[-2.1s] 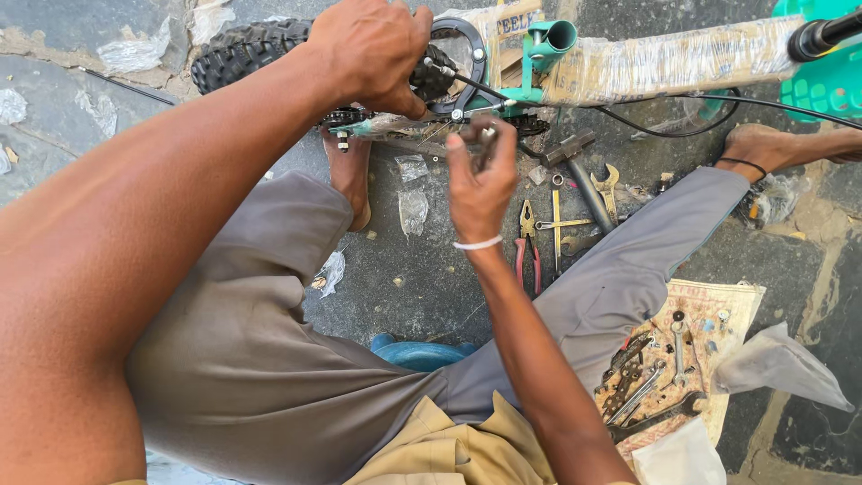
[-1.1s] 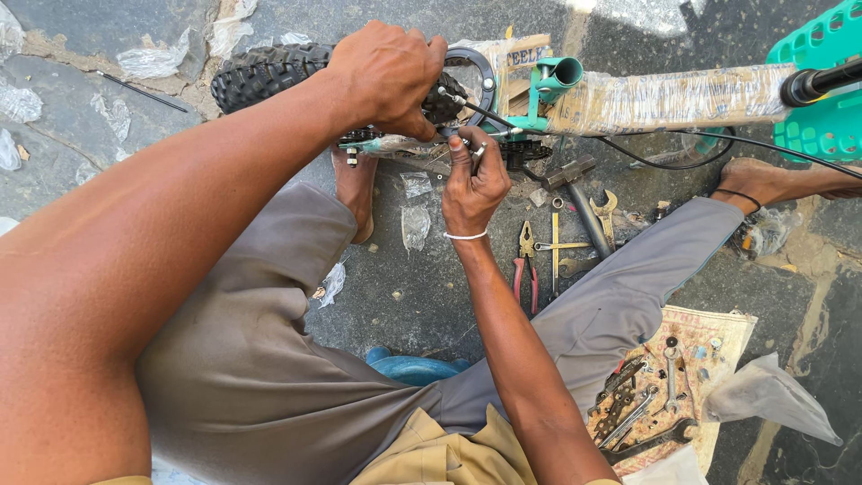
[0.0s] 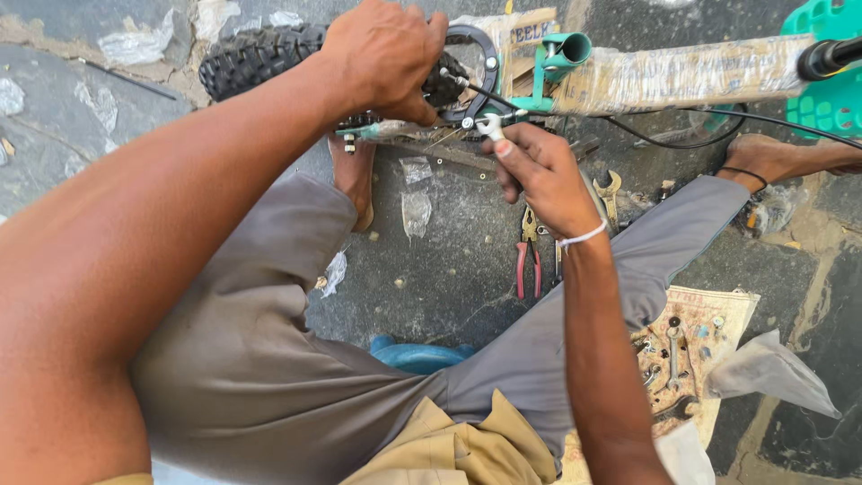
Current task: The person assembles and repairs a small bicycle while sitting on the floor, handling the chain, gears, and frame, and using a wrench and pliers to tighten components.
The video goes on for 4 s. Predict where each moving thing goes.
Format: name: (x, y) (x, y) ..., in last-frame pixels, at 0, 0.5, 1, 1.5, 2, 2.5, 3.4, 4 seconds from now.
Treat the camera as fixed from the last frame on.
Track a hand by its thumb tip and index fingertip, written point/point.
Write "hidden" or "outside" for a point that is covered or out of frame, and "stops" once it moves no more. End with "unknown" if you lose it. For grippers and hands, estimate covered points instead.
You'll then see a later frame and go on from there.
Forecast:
small silver open-ended wrench: (501, 139) (482, 149) (481, 157) (511, 126) (527, 221) (513, 124) (454, 272) (441, 270)
small teal bicycle with wrapped frame: (559, 84) (557, 95) (558, 95) (563, 94) (554, 92) (562, 95) (554, 94) (553, 101)
left hand: (432, 134)/(417, 43) (430, 136)/(416, 43) (427, 135)/(416, 43) (428, 137)/(417, 37) (414, 130)/(408, 33) (415, 136)/(418, 25) (418, 140)/(419, 31) (421, 155)/(429, 34)
right hand: (491, 154)/(484, 155) (453, 134)/(462, 119) (449, 147)/(474, 116) (534, 129)/(524, 109) (522, 200)/(520, 166) (470, 102)/(489, 92) (446, 277)/(450, 272) (436, 266)/(441, 265)

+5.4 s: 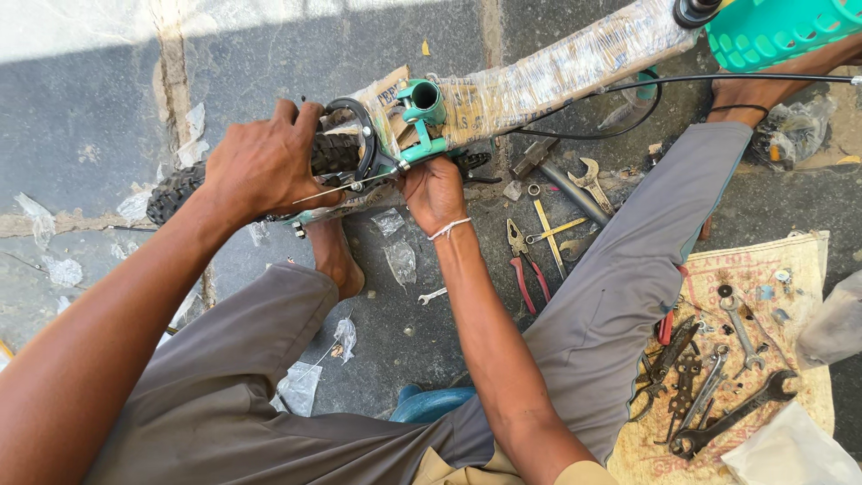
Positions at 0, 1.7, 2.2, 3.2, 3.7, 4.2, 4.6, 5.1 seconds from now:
small silver open-ended wrench: (432, 295) (432, 295) (435, 286) (444, 280) (443, 278) (441, 274) (440, 212) (421, 177)
small teal bicycle with wrapped frame: (448, 113) (453, 104) (450, 111) (441, 118) (440, 115) (436, 110) (436, 110) (433, 121)
long clear plastic wrapper: hidden (476, 308) (411, 364) stops
left hand: (346, 206)/(304, 116) (330, 180)/(311, 108) (327, 179)/(321, 81) (343, 21)/(340, 31) (393, 137)/(360, 92) (248, 68)/(226, 87) (76, 143)/(42, 108) (323, 203)/(313, 100)
right hand: (422, 147)/(407, 134) (497, 335)/(483, 320) (456, 287)/(452, 275) (454, 290)/(455, 280) (454, 291)/(457, 281) (453, 287)/(456, 277) (449, 229)/(450, 233) (418, 178)/(406, 180)

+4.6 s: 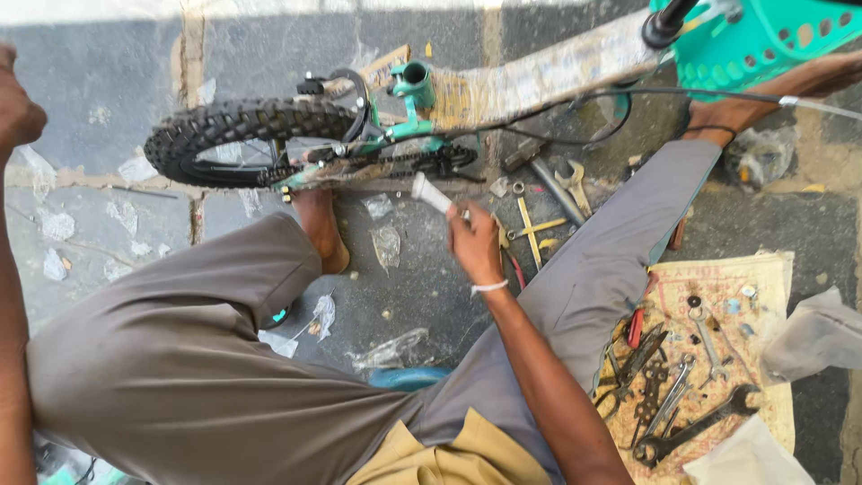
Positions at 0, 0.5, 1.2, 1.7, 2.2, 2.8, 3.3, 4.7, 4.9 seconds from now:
small silver open-ended wrench: (439, 201) (420, 162) (422, 159) (400, 164) (380, 164) (418, 162) (413, 152) (377, 169) (418, 162)
left hand: (106, 109)/(79, 74) (328, 179)/(326, 81) (336, 179)/(318, 80) (343, 179)/(318, 79) (341, 175)/(315, 88) (334, 179)/(314, 75) (335, 177)/(316, 81) (344, 185)/(315, 94) (338, 179)/(324, 76)
right hand: (447, 221)/(448, 226) (419, 164)/(408, 166) (420, 161)/(410, 174) (401, 174)/(389, 175) (379, 171)/(371, 170) (415, 170)/(406, 163) (403, 159)/(398, 172) (374, 182)/(374, 174) (412, 169)/(405, 162)

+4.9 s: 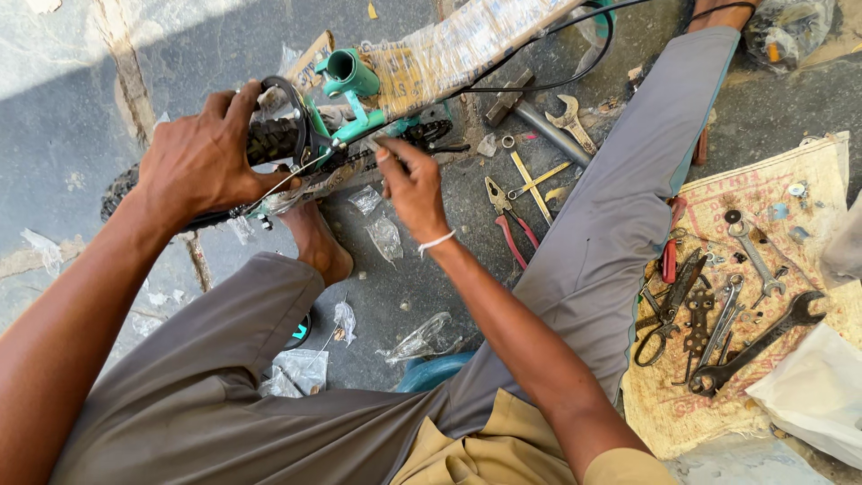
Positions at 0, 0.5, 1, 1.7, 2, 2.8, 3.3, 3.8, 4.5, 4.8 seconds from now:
small silver open-ended wrench: (377, 148) hidden hidden (429, 265) stops
small teal bicycle with wrapped frame: (381, 84) (387, 82) (391, 75) (386, 78) (383, 76) (400, 74) (395, 80) stops
left hand: (297, 192)/(247, 80) (310, 195)/(245, 132) (298, 191)/(252, 85) (301, 192)/(253, 92) (299, 184)/(250, 83) (260, 70)/(257, 69) (314, 98)/(302, 116) (314, 100)/(302, 110) stops
right hand: (375, 157)/(368, 149) (332, 167)/(340, 173) (395, 201)/(398, 182) (385, 142)/(381, 143) (382, 154)/(370, 140) (364, 141)/(344, 105) (366, 121)/(355, 100) (371, 119)/(359, 93) stops

